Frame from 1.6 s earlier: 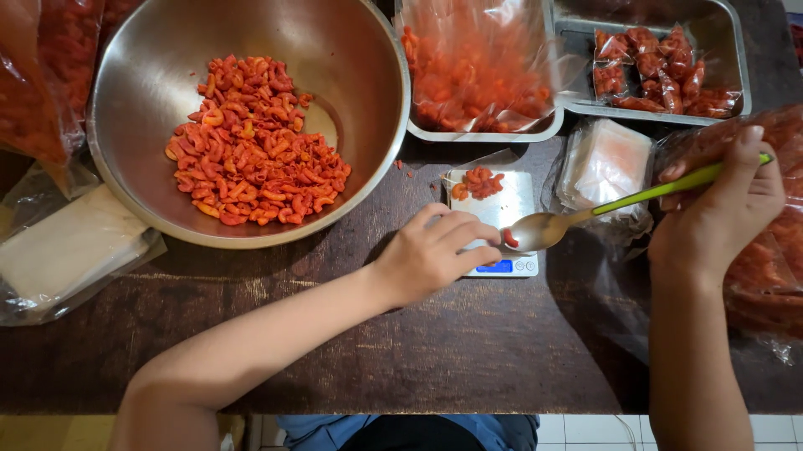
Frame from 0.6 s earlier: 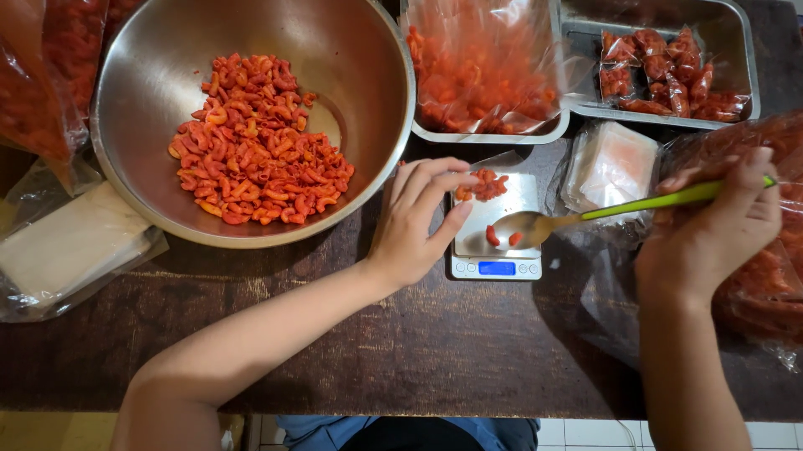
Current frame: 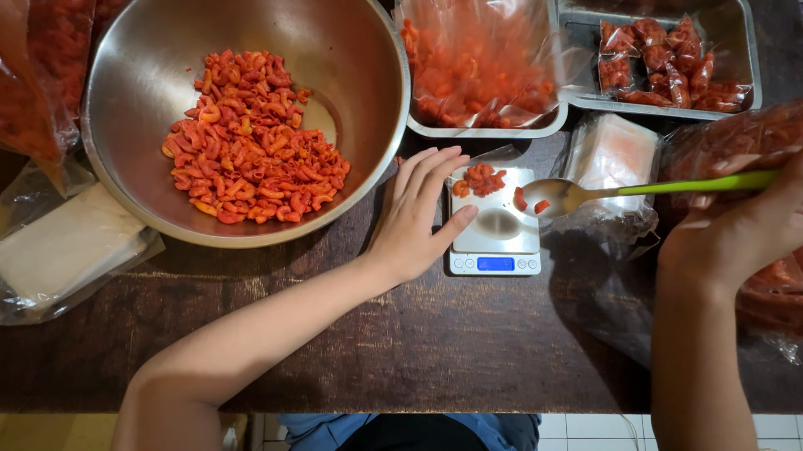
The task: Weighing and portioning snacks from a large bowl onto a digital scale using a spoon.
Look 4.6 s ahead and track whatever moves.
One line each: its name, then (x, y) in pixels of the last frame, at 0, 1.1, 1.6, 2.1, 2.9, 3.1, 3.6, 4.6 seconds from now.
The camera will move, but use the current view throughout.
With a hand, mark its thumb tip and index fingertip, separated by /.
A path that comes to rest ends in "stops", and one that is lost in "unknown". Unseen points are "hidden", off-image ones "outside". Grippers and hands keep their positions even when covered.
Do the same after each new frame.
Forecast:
metal spoon with green handle: (650, 189) (598, 124) (357, 142) stops
small clear bag of red snacks: (481, 179) (481, 179) (481, 179) (481, 179) (481, 179) (500, 212) (488, 222) (538, 179)
two red snack pieces: (529, 202) (460, 112) (272, 119) hidden hidden hidden hidden hidden
left hand: (474, 208)/(467, 158) (460, 217)/(472, 173) (463, 219)/(472, 184) (467, 221)/(472, 181) (484, 230)/(481, 177) (488, 236)/(491, 182) (483, 225)/(476, 222) (468, 202)/(479, 198)
right hand: (791, 146)/(761, 172) (747, 89)/(710, 114) (355, 164)/(353, 153) (504, 185)/(506, 157) (536, 194)/(530, 190) (516, 212)/(504, 212) (487, 228)/(489, 213) (563, 174)/(562, 167)

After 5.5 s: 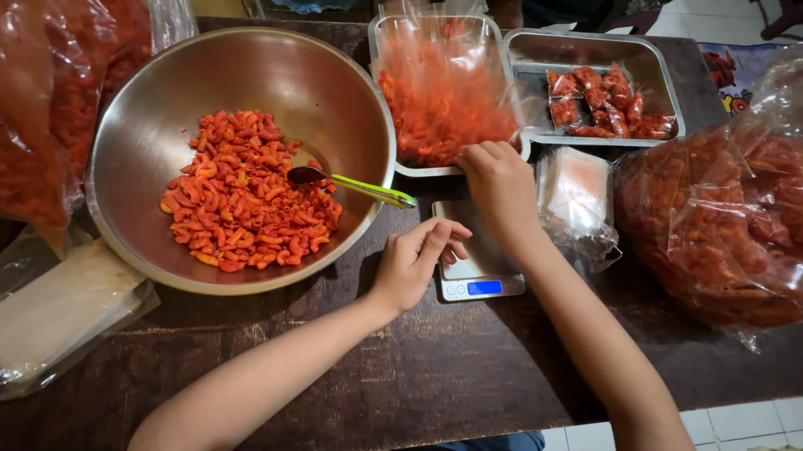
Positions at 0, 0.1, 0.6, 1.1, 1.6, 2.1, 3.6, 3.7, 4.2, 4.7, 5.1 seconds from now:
small empty clear plastic bag: hidden hidden hidden hidden hidden hidden (506, 277) (502, 270) (489, 243) (493, 246) (497, 242)
left hand: (446, 223)/(467, 239) (446, 223)/(469, 239) (490, 261)/(499, 257) (591, 248)/(598, 239) (609, 225)/(604, 213) (600, 216)/(599, 210) (495, 262)/(498, 271) (502, 269)/(497, 268) (488, 250)/(478, 233) (476, 242)/(483, 237) (480, 245)/(481, 238)
right hand: (456, 157)/(462, 160) (456, 156)/(463, 155) (587, 222)/(594, 241) (595, 258)/(606, 247) (593, 261)/(598, 237) (595, 253)/(595, 228) (520, 277)/(513, 265) (516, 268)/(510, 261) (500, 235)/(503, 241) (509, 237)/(506, 241) (517, 238)/(521, 225)

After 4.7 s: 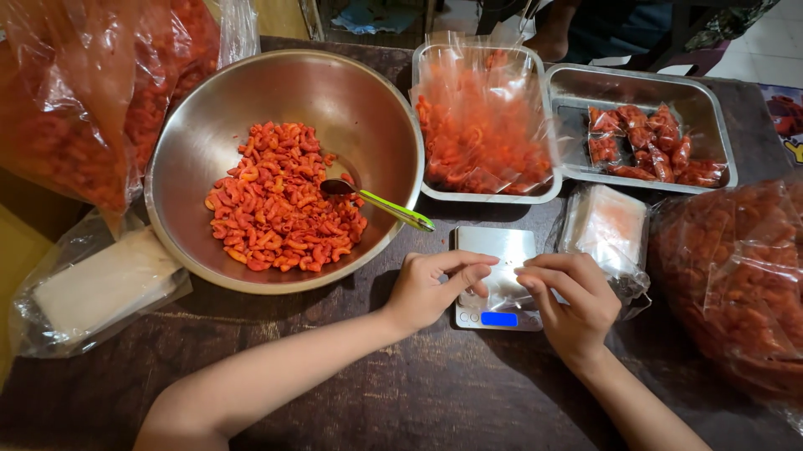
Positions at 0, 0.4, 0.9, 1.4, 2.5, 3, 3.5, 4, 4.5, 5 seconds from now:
left hand: (488, 270)/(495, 266) (491, 274)/(493, 267) (487, 268)/(490, 261) (479, 263)/(489, 257) (466, 247)/(484, 241) (460, 242)/(480, 242) (456, 236)/(474, 229) (468, 248)/(472, 223) (508, 299)/(508, 267) (503, 287)/(506, 284)
right hand: (521, 269)/(519, 272) (530, 270)/(535, 258) (528, 276)/(548, 280) (535, 265)/(537, 280) (518, 277)/(527, 282) (521, 276)/(523, 281) (503, 300)/(508, 286) (507, 295)/(506, 292) (518, 282)/(517, 284) (515, 290)/(514, 290)

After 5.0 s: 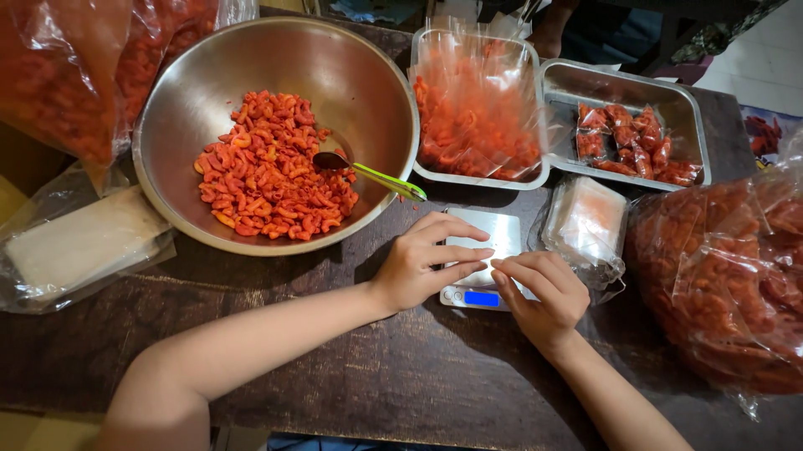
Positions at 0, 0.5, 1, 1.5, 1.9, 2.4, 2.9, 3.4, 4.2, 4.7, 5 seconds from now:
small empty clear plastic bag: (488, 254) (487, 256) (488, 266) (489, 269) (491, 268) (488, 278) (495, 277) (490, 263) (485, 257) (489, 246) (483, 246)
left hand: (485, 262)/(488, 258) (484, 259)/(488, 254) (487, 262)/(488, 256) (489, 260)/(489, 256) (489, 256)/(491, 250) (492, 262)/(494, 259) (489, 259)/(480, 261) (484, 249)/(480, 246) (480, 249)/(480, 243) (486, 254)/(485, 224) (475, 241)/(485, 216)
right hand: (496, 265)/(496, 266) (495, 266)/(495, 267) (496, 267)/(495, 269) (498, 266)/(497, 268) (498, 268)/(496, 261) (504, 274)/(498, 267) (517, 267)/(514, 259) (507, 262)/(509, 249) (485, 269)/(487, 264) (493, 263)/(490, 265) (494, 256)/(493, 261)

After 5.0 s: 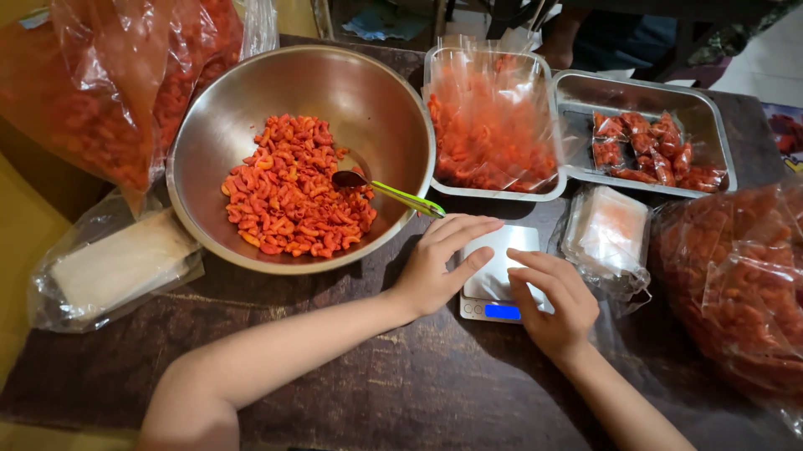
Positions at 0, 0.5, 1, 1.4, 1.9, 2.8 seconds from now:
metal spoon with green handle: (388, 190) (388, 190) (388, 190) (405, 170) (402, 191) (528, 132)
small empty clear plastic bag: (501, 258) (492, 257) (476, 266) (479, 260) (476, 265) (486, 250)
spoonful of red snacks: hidden hidden hidden hidden (325, 185) (414, 125)
left hand: (493, 253)/(502, 227) (492, 256)/(500, 245) (478, 241)/(477, 228) (482, 241)/(479, 228) (481, 246)/(481, 232) (467, 228)/(464, 228)
right hand: (513, 268)/(511, 273) (506, 263)/(499, 262) (437, 229)/(454, 167) (411, 173)/(405, 160) (414, 182)/(409, 183) (592, 110)/(581, 126)

